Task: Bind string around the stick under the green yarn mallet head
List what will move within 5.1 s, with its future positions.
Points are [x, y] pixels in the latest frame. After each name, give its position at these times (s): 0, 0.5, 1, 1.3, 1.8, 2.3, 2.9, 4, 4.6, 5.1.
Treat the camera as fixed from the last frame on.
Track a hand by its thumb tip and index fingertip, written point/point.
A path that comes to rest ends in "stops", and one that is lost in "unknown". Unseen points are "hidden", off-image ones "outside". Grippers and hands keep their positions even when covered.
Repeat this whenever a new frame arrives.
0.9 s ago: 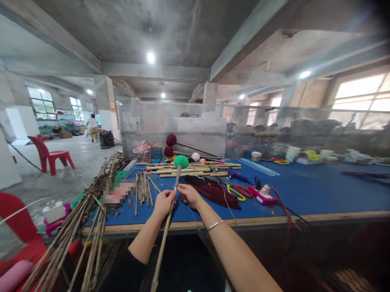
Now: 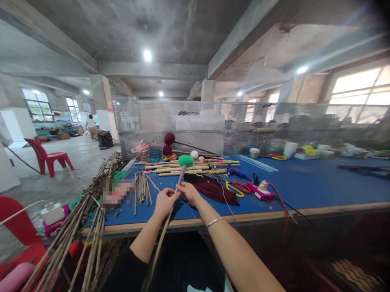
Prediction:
bamboo mallet with green yarn head: [168, 219] [168, 220] [166, 220] [167, 218] [169, 219] [167, 219] [167, 220] [173, 217] [173, 213] [172, 213]

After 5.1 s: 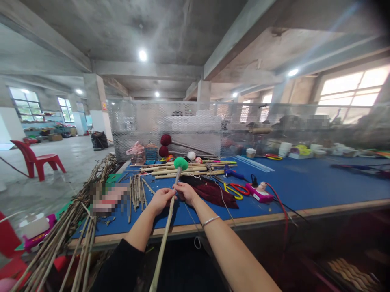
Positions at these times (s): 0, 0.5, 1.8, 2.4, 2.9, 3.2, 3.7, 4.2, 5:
left hand: [177, 191]/[175, 196] [178, 192]/[176, 196] [176, 191]/[174, 197] [177, 189]/[176, 192] [180, 193]/[176, 191] [178, 191]/[176, 189] [180, 193]/[176, 190] [179, 190]/[175, 189] [178, 190]/[170, 183]

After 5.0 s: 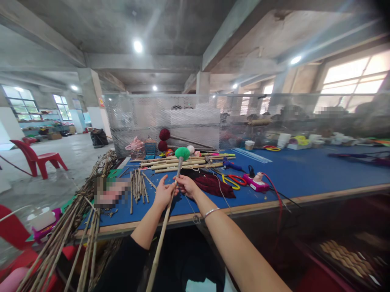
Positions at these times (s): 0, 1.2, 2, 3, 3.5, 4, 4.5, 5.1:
left hand: [177, 182]/[169, 176] [177, 182]/[174, 182] [177, 184]/[175, 187] [178, 184]/[175, 186] [176, 181]/[177, 187] stops

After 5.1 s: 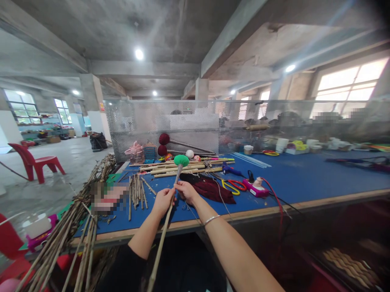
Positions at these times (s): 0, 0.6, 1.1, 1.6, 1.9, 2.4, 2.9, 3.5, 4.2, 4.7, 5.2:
thin grey string: [188, 208] [188, 208] [189, 209] [188, 208] [190, 209] [189, 209] [188, 208] [184, 190] [188, 208] [190, 219] [191, 214]
left hand: [177, 188]/[175, 194] [177, 189]/[175, 195] [176, 188]/[175, 196] [176, 190]/[174, 194] [175, 189]/[176, 198] [178, 190]/[174, 191] [169, 188]/[170, 190] [166, 185]/[166, 189] [167, 186]/[167, 191] [178, 189]/[178, 194] [175, 186]/[175, 189]
right hand: [174, 185]/[176, 188] [174, 185]/[176, 188] [173, 185]/[176, 188] [173, 185]/[175, 187] [173, 185]/[175, 188] [172, 187]/[173, 189] [172, 186]/[174, 190] [185, 196]/[187, 198] unknown

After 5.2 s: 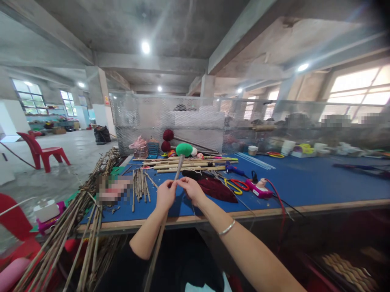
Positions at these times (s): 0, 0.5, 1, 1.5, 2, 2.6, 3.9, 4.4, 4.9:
bamboo mallet with green yarn head: [166, 213] [174, 212] [172, 213] [174, 211] [175, 212] [175, 213] [168, 216] stops
left hand: [178, 181]/[178, 185] [180, 178]/[177, 181] [179, 180]/[175, 182] [183, 184]/[180, 185] [178, 183]/[181, 190] [182, 184]/[181, 190] [181, 186]/[179, 189] [180, 185]/[180, 192] [180, 185]/[180, 193]

